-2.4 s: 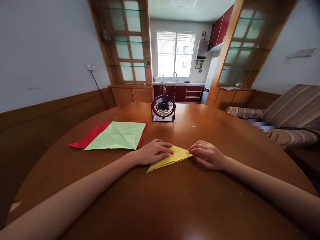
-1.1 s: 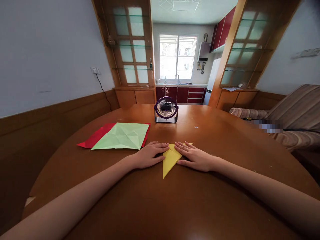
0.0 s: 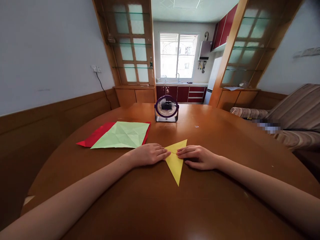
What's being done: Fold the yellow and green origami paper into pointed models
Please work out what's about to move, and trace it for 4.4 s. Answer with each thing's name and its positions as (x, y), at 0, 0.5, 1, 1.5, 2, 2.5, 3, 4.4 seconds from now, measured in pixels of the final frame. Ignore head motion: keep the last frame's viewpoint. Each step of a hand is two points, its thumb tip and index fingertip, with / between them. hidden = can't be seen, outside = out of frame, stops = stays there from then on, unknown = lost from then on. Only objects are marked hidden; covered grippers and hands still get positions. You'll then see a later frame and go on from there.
yellow origami paper: (175, 158) (178, 149) (178, 147) (178, 148) (178, 149) (178, 143) (182, 142) (173, 153)
left hand: (163, 156)/(171, 157) (166, 155)/(171, 154) (168, 150)/(169, 149) (170, 153)/(169, 151) (169, 153)/(167, 151) (171, 154)/(169, 144) (173, 155)/(172, 151) (169, 145)/(168, 146)
right hand: (187, 163)/(176, 160) (182, 165)/(175, 157) (181, 150)/(179, 144) (182, 150)/(185, 129) (182, 150)/(184, 131) (184, 148)/(188, 127) (183, 148)/(182, 146) (179, 146)/(181, 149)

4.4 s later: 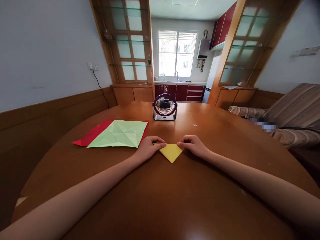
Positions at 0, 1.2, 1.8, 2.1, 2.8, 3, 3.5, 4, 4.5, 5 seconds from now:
left hand: (167, 144)/(166, 144) (173, 172)/(178, 148) (173, 179)/(179, 156) (173, 179)/(180, 155) (176, 170)/(175, 150) (175, 165)/(173, 149) (162, 151)/(163, 147) (150, 148)/(155, 148) (163, 156)/(165, 151) (162, 155)/(165, 154)
right hand: (178, 144)/(179, 148) (179, 144)/(178, 147) (182, 150)/(177, 153) (187, 150)/(182, 151) (183, 153)/(175, 150) (182, 153)/(176, 149) (185, 152)/(183, 151) (186, 151)/(187, 152) (185, 149)/(186, 149) (172, 162)/(163, 151)

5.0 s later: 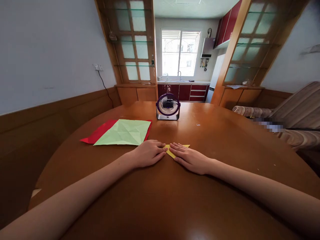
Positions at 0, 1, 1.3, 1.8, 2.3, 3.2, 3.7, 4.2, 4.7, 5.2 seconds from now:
yellow origami paper: (174, 150) (174, 150) (174, 150) (174, 150) (176, 150) (175, 150) (175, 150) (174, 150) (176, 145) (178, 143)
left hand: (166, 153)/(168, 153) (163, 154)/(168, 150) (164, 152)/(167, 149) (165, 151)/(166, 149) (171, 153)/(172, 145) (162, 151)/(163, 144) (156, 146)/(160, 144) (161, 146)/(161, 143) (165, 147)/(161, 147) (169, 148)/(164, 148)
right hand: (175, 160)/(166, 150) (176, 168)/(166, 152) (175, 169)/(168, 152) (173, 168)/(172, 150) (180, 162)/(185, 153) (181, 160)/(181, 149) (183, 154)/(187, 151) (185, 149)/(187, 149) (183, 145)/(184, 128) (178, 138)/(178, 139)

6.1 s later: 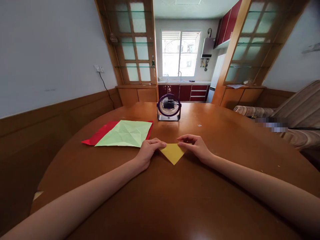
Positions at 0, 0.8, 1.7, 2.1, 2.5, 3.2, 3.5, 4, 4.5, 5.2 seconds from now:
left hand: (168, 145)/(165, 148) (167, 147)/(167, 149) (162, 153)/(168, 154) (162, 154)/(168, 154) (165, 156)/(168, 155) (166, 152)/(169, 151) (167, 153)/(169, 151) (168, 152)/(170, 151) (164, 151)/(161, 155) (166, 151)/(170, 150)
right hand: (178, 145)/(178, 142) (178, 147)/(178, 149) (178, 159)/(172, 160) (179, 161)/(172, 160) (179, 163)/(172, 162) (179, 159)/(176, 160) (179, 157)/(177, 157) (179, 156)/(180, 157) (187, 150)/(192, 154) (176, 154)/(174, 150)

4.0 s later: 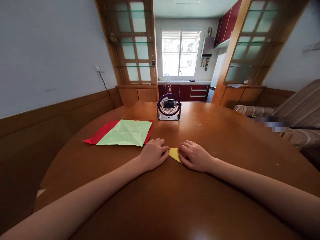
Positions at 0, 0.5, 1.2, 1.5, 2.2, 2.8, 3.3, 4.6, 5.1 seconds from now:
yellow origami paper: (176, 154) (178, 153) (175, 154) (174, 154) (175, 148) stops
left hand: (168, 151)/(170, 150) (164, 149)/(162, 153) (167, 149)/(170, 149) (165, 149)/(168, 150) (165, 149)/(166, 149) (165, 150)/(167, 149) (165, 150)/(167, 149) (169, 147)/(165, 148) (167, 147)/(164, 148)
right hand: (179, 155)/(180, 156) (187, 149)/(192, 153) (176, 152)/(174, 148) (175, 151)/(178, 153) (178, 150)/(179, 152) (182, 157)/(177, 156) (185, 159)/(176, 157) (186, 161)/(176, 158) (187, 162)/(176, 158)

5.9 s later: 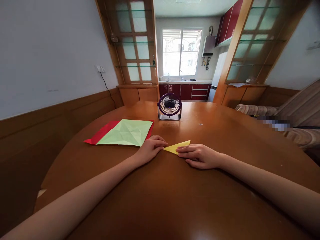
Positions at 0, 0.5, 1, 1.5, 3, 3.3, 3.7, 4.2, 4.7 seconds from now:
left hand: (164, 146)/(169, 146) (177, 169)/(176, 148) (178, 172)/(177, 148) (178, 171)/(178, 149) (185, 162)/(181, 149) (174, 152)/(175, 150) (164, 145)/(167, 150) (168, 146)/(165, 147) (169, 150)/(170, 149)
right hand: (188, 162)/(177, 157) (188, 161)/(178, 158) (190, 161)/(179, 159) (191, 164)/(184, 157) (191, 156)/(189, 156) (192, 155)/(189, 155) (192, 155)/(189, 155) (185, 153)/(190, 156) (185, 154)/(180, 149)

